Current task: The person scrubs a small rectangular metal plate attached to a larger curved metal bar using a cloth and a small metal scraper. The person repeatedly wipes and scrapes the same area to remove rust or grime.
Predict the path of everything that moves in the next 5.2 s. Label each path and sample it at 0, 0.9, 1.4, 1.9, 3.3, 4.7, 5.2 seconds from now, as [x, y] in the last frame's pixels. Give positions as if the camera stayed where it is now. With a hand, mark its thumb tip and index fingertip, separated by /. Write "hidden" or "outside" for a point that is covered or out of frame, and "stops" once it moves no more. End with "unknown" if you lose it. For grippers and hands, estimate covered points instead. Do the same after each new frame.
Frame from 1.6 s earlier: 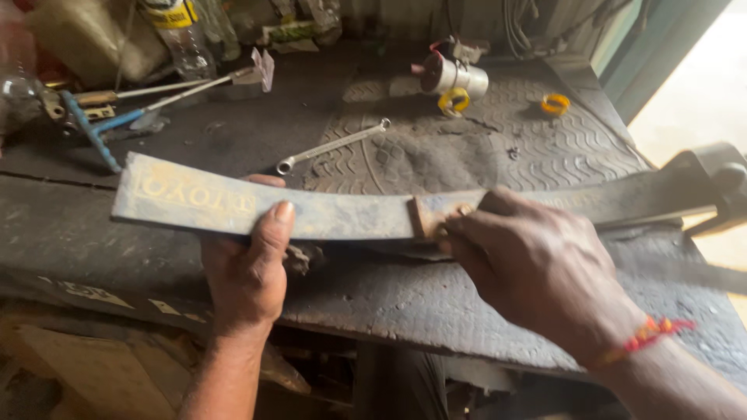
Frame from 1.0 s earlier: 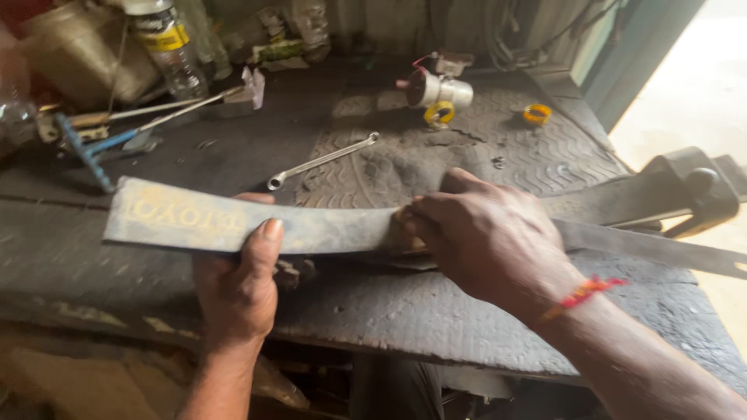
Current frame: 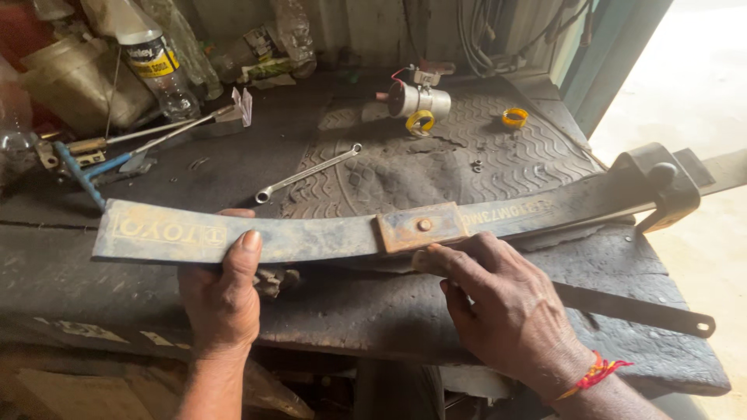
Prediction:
flat metal scraper blade: [566, 295] [573, 265] [567, 280] [571, 282] [561, 285] [543, 309] [548, 302]
left hand: [249, 238]/[247, 221] [252, 249]/[236, 232] [255, 241]/[235, 227] [248, 244]/[236, 227] [245, 242]/[234, 227] [252, 244]/[245, 228] [252, 243]/[245, 227]
right hand: [447, 288]/[422, 255] [492, 259]/[477, 219] [480, 271]/[458, 234] [485, 266]/[457, 227] [474, 264]/[449, 231] [465, 282]/[448, 245] [462, 280]/[438, 234]

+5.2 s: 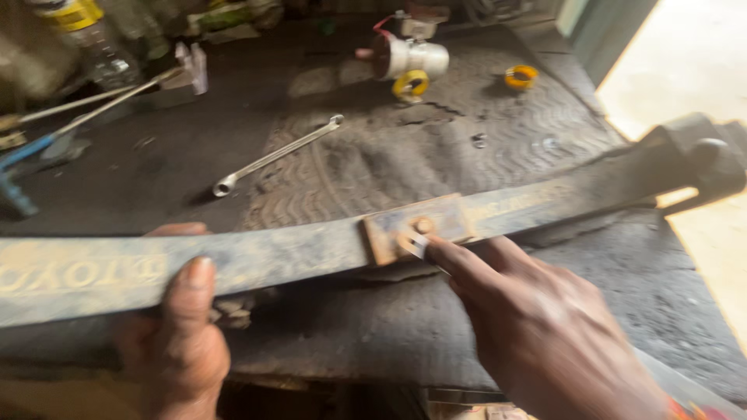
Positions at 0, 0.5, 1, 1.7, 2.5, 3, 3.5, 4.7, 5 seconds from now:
flat metal scraper blade: [572, 329] [562, 315] [586, 270] [608, 258] [620, 249] [602, 251] [606, 250] [590, 265] [576, 303]
left hand: [198, 272]/[191, 245] [196, 272]/[191, 246] [190, 275]/[184, 249] [195, 271]/[192, 243] [198, 266]/[198, 247] [192, 266]/[193, 244] [194, 264]/[193, 246] [197, 266]/[197, 238] [206, 267]/[205, 238]
right hand: [466, 297]/[436, 238] [454, 280]/[419, 227] [472, 272]/[421, 244] [481, 274]/[435, 246] [493, 271]/[456, 253] [469, 272]/[433, 252] [464, 270]/[421, 251] [444, 267]/[407, 241] [453, 295]/[412, 256]

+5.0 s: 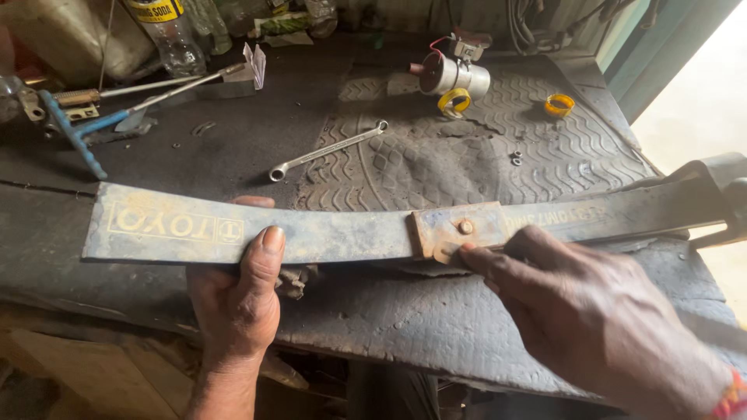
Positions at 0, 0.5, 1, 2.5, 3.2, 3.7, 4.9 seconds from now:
flat metal scraper blade: [613, 297] [614, 316] [608, 308] [496, 157] [521, 169] [495, 165] [551, 335]
right hand: [493, 284]/[457, 246] [488, 282]/[460, 238] [492, 269]/[464, 223] [456, 199]/[445, 207] [471, 202]/[458, 206] [459, 208]/[439, 210] [506, 263]/[498, 237]

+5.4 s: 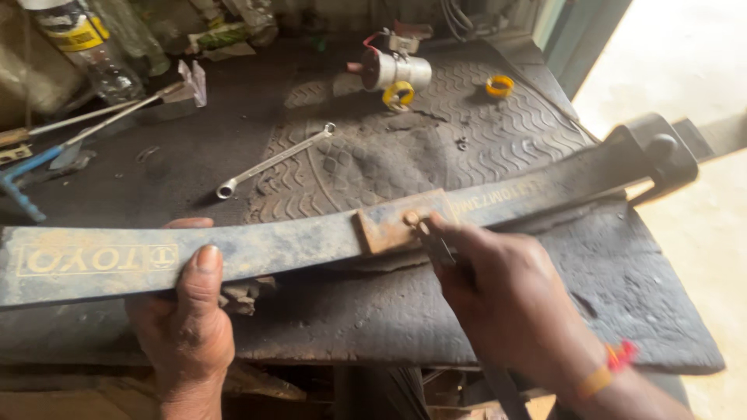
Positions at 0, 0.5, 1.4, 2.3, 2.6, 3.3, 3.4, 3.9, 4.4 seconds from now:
curved metal leaf spring: [447, 210] [446, 214] [444, 211] [442, 216] [449, 214] [434, 210] [429, 214] [471, 198] [447, 207]
flat metal scraper blade: [473, 327] [478, 323] [507, 297] [498, 320] [493, 324] [568, 288] [567, 290] [569, 298] [562, 289]
dirty brown cloth: [239, 297] [237, 301] [232, 302] [239, 303] [240, 299] [169, 349] [210, 307] [433, 201] [412, 187]
left hand: [206, 256]/[206, 236] [203, 256]/[204, 236] [202, 256]/[203, 238] [208, 259]/[210, 240] [207, 255]/[207, 234] [102, 315]/[30, 303] [179, 288]/[89, 251] [441, 213]/[418, 177] [435, 164]/[397, 166]
right hand: [445, 269]/[429, 225] [437, 240]/[428, 197] [451, 206]/[443, 187] [439, 237]/[427, 200] [444, 239]/[432, 202] [511, 179]/[496, 150] [511, 173]/[498, 147] [515, 173]/[504, 152] [522, 167]/[514, 137]

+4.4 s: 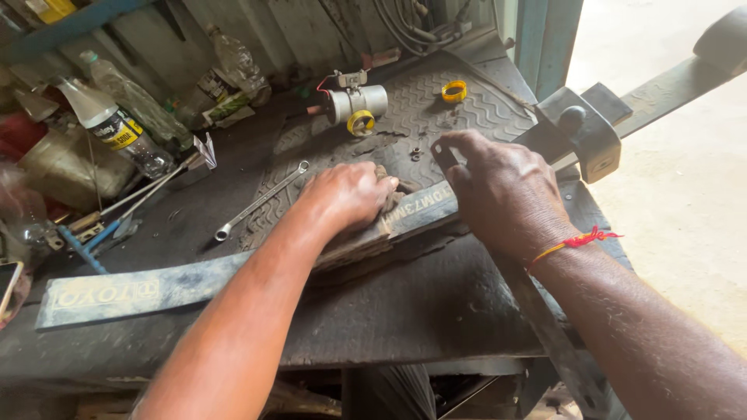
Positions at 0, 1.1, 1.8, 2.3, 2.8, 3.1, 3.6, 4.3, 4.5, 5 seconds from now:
curved metal leaf spring: [397, 215] [398, 218] [395, 215] [412, 217] [416, 213] [428, 211] [408, 216] [399, 216] stops
flat metal scraper blade: [516, 275] [526, 275] [521, 266] [525, 272] [522, 270] [525, 270] [526, 276] [511, 300] [573, 334] [546, 218]
dirty brown cloth: [385, 201] [358, 210] [383, 185] [383, 202] [384, 227] [362, 213] [373, 287] [350, 298] stops
left hand: [395, 178]/[374, 184] [355, 208]/[329, 205] [394, 173]/[373, 177] [413, 242]/[405, 224] [390, 196]/[366, 200] [425, 225]/[427, 192] [415, 332]/[401, 302] [367, 288]/[349, 269] stops
right hand: [453, 168]/[449, 142] [455, 170]/[452, 142] [460, 163]/[459, 124] [463, 165]/[463, 130] [463, 164]/[464, 126] [467, 161]/[467, 128] [455, 169]/[453, 155] [427, 230]/[411, 204] [461, 283]/[424, 264] [437, 197]/[416, 189]

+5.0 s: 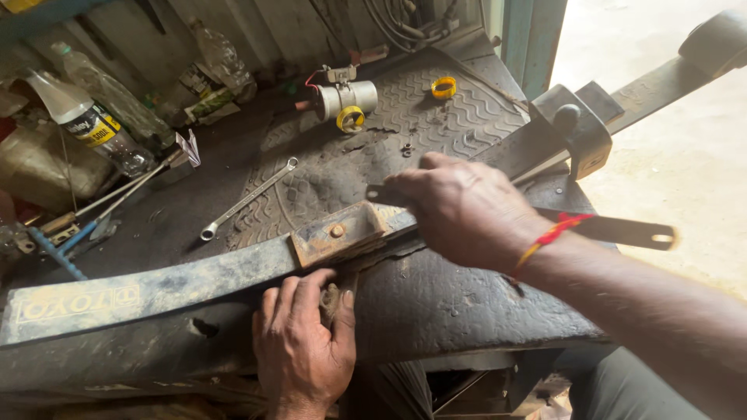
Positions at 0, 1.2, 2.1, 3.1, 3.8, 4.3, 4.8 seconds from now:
curved metal leaf spring: [378, 218] [378, 218] [378, 218] [378, 218] [378, 218] [380, 220] [394, 217]
flat metal scraper blade: [525, 217] [562, 245] [559, 247] [569, 254] [564, 216] [565, 189] [553, 188]
dirty brown cloth: [329, 303] [334, 293] [342, 298] [342, 299] [341, 302] [311, 297] [408, 217]
left hand: [348, 291]/[328, 274] [351, 293]/[310, 243] [355, 297]/[317, 247] [356, 293]/[317, 245] [357, 298]/[316, 248] [316, 296]/[297, 296] [410, 242]/[387, 191]
right hand: [419, 198]/[397, 191] [441, 229]/[407, 219] [434, 231]/[401, 204] [447, 241]/[413, 222] [453, 192]/[424, 180] [476, 152]/[466, 123] [473, 163]/[455, 135]

